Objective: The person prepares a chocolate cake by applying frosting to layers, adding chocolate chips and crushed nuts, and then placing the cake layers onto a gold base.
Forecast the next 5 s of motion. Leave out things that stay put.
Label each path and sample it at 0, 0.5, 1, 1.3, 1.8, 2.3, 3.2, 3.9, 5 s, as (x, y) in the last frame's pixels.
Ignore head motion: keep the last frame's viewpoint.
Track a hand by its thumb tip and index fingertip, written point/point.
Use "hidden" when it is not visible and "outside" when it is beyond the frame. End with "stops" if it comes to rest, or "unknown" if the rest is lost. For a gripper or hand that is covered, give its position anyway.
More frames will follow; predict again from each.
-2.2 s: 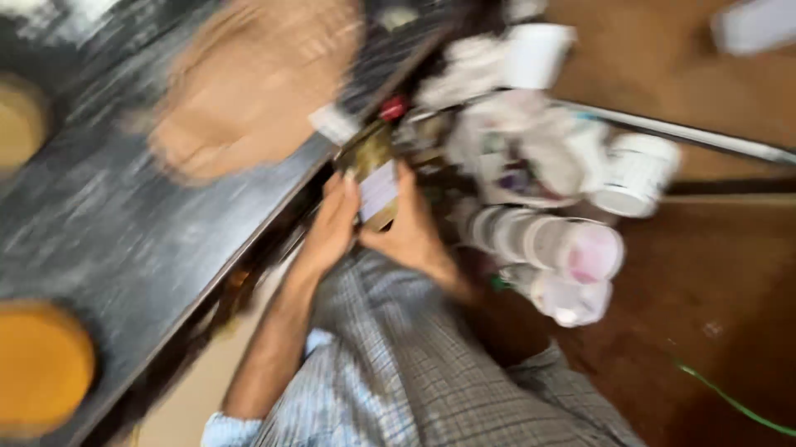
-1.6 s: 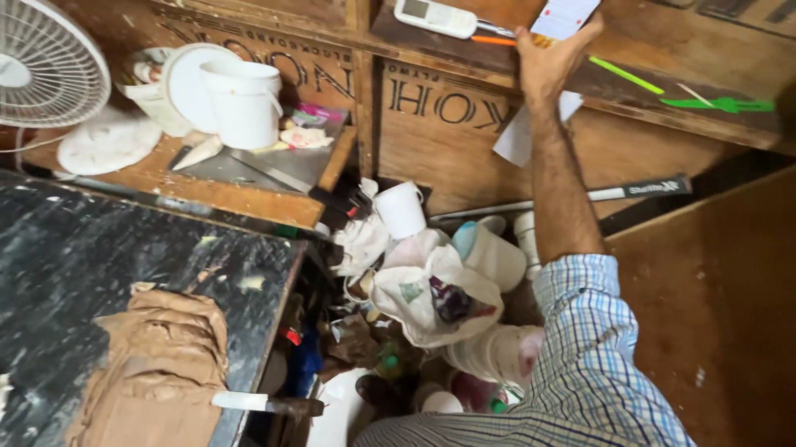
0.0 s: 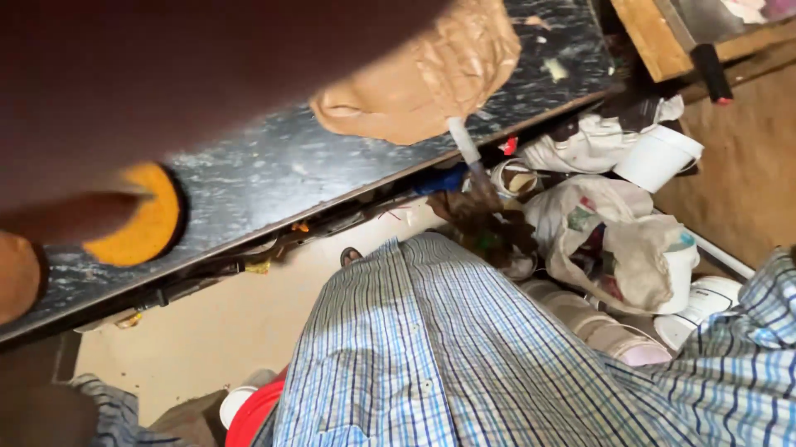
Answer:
dark-handled palette knife: (461, 137) (461, 137) (461, 137) (460, 142) (527, 67) (464, 118) (482, 97) (408, 158) (557, 51)
mound of chocolate frosting: (420, 81) (420, 81) (420, 81) (420, 81) (420, 79) (426, 76) (430, 70) (407, 70) (410, 78)
right hand: (632, 199)/(662, 162) (558, 166)/(583, 141) (511, 148)/(534, 131) (467, 180)/(487, 145) (539, 123)/(540, 108) (512, 147)/(499, 132) (477, 138)/(484, 122) (433, 193)/(423, 161) (568, 104)/(576, 89)

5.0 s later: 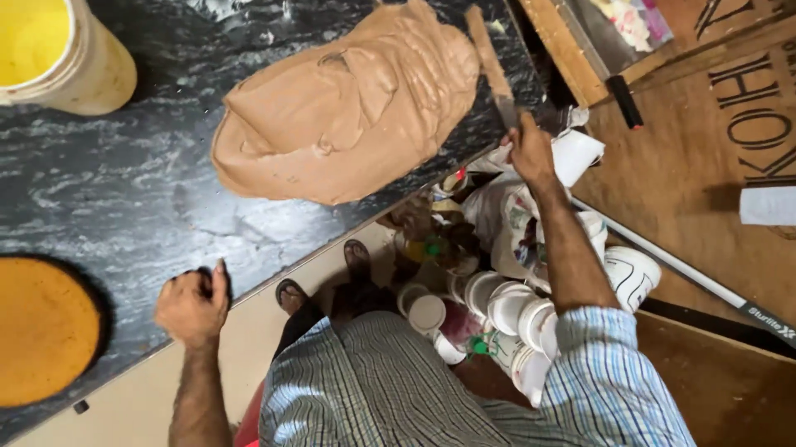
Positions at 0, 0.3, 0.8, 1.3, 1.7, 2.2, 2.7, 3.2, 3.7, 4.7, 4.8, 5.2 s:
dark-handled palette knife: (498, 84) (406, 184) (287, 160) (468, 116) (449, 139) (444, 73) (373, 168) (321, 210) (325, 221) (456, 126) (497, 89) (325, 224)
mound of chocolate frosting: (348, 109) (327, 117) (336, 112) (347, 88) (357, 94) (364, 100) (355, 104) (338, 119) (312, 138) (330, 122) (334, 120) (301, 129)
right hand: (510, 133)/(515, 118) (402, 229)/(412, 206) (336, 210)/(329, 190) (490, 165)/(486, 152) (479, 162)/(468, 144) (459, 133)/(445, 122) (408, 207)/(395, 189) (378, 249)/(372, 240) (348, 241)/(344, 215) (494, 169)/(486, 162) (510, 138)/(511, 120) (344, 269)/(346, 244)

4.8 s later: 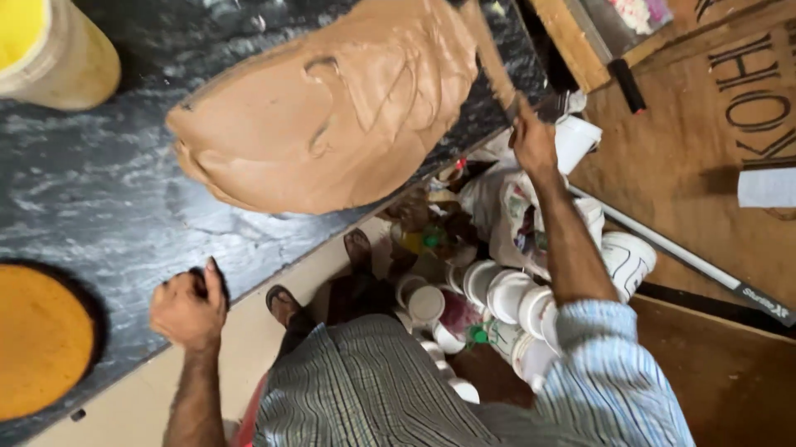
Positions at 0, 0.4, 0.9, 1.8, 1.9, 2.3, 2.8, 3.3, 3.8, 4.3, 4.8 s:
dark-handled palette knife: (498, 75) (325, 220) (325, 119) (303, 180) (271, 204) (346, 127) (429, 94) (276, 113) (307, 247) (389, 170) (422, 130)
mound of chocolate frosting: (330, 112) (298, 122) (320, 110) (360, 73) (363, 84) (378, 81) (394, 63) (394, 71) (410, 75) (383, 86) (373, 97)
left hand: (210, 263)/(203, 294) (214, 268)/(203, 287) (206, 270)/(200, 284) (212, 267)/(202, 287) (210, 266)/(201, 283) (210, 267)/(202, 281) (213, 265)/(205, 285) (208, 272)/(198, 290) (171, 280)/(172, 290) (179, 272)/(181, 287) (182, 274)/(185, 290)
right hand: (512, 125)/(512, 107) (346, 266)/(347, 240) (361, 178)/(356, 155) (348, 230)/(343, 206) (319, 244)/(311, 221) (388, 188)/(382, 159) (438, 155)/(438, 126) (326, 158)/(318, 132) (366, 262)/(349, 243) (425, 197)/(417, 182) (428, 183)/(430, 175)

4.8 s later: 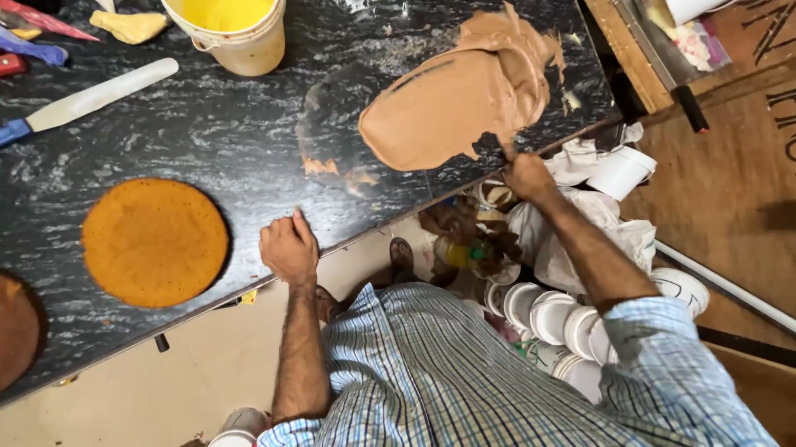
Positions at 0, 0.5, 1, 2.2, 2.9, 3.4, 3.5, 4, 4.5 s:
dark-handled palette knife: (501, 128) (381, 168) (531, 110) (477, 141) (447, 161) (494, 155) (436, 161) (487, 132) (513, 131)
mound of chocolate frosting: (466, 93) (503, 62) (511, 66) (520, 73) (513, 75) (498, 80) (498, 74) (501, 81) (479, 89)
right hand: (500, 175)/(502, 170) (416, 217)/(414, 195) (529, 154)/(534, 128) (467, 205)/(479, 161) (488, 190)/(478, 199) (492, 197)/(501, 175) (457, 205)/(460, 182) (510, 172)/(505, 152) (515, 171)/(503, 147)

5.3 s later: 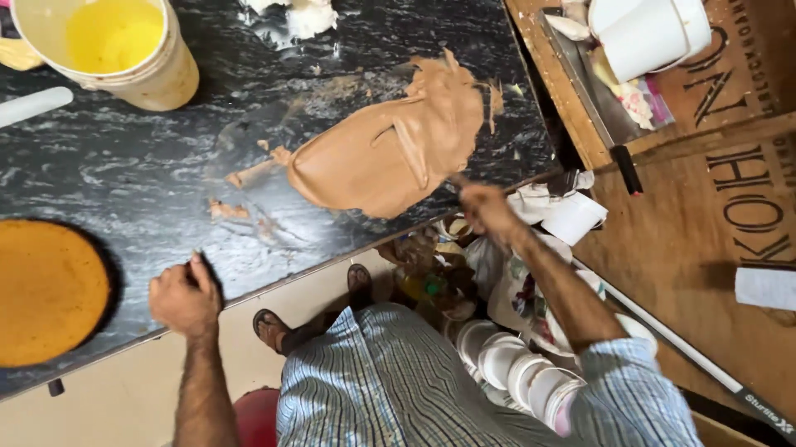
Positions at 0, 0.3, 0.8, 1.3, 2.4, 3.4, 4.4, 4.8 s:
dark-handled palette knife: (442, 168) (479, 124) (410, 178) (393, 209) (397, 176) (285, 214) (386, 140) (270, 242)
mound of chocolate frosting: (398, 143) (405, 133) (399, 134) (382, 139) (354, 154) (395, 142) (399, 138) (420, 135)
left hand: (193, 255)/(191, 276) (193, 257)/(192, 278) (197, 254)/(191, 276) (197, 253)/(191, 269) (202, 255)/(196, 271) (187, 257)/(189, 273) (57, 266)/outside (63, 266)/outside
right hand: (473, 194)/(471, 186) (478, 171)/(471, 164) (431, 195)/(424, 187) (433, 237)/(417, 211) (388, 207)/(395, 172) (328, 267)/(322, 243) (387, 179)/(387, 157) (311, 279)/(303, 253)

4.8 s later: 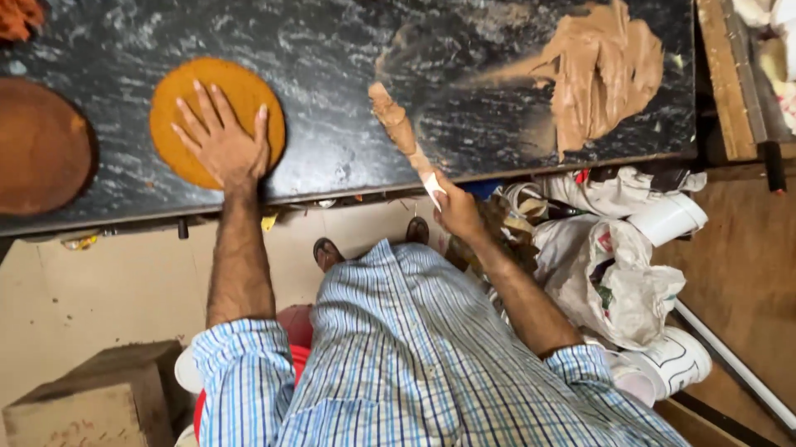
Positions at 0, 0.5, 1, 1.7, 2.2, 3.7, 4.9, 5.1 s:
dark-handled palette knife: (412, 149) (516, 148) (467, 156) (481, 136) (416, 167) (672, 86) hidden hidden
mound of chocolate frosting: (599, 72) (595, 87) (582, 90) (594, 74) (581, 77) stops
blue-handled palette knife: outside outside outside outside outside hidden (228, 40) (330, 40)
left hand: (262, 111)/(210, 89) (363, 205)/(333, 174) (356, 205)/(332, 171) (356, 203)/(336, 172) (356, 204)/(336, 171) (340, 209)/(319, 181) (149, 144)/(129, 146) (175, 132)/(122, 112)
right hand: (439, 192)/(437, 167) (492, 197)/(517, 161) (474, 194)/(465, 203) (495, 187)/(489, 184) (458, 208)/(454, 186) (625, 151)/(640, 151) (217, 8)/(220, 4) (316, 88)/(321, 49)

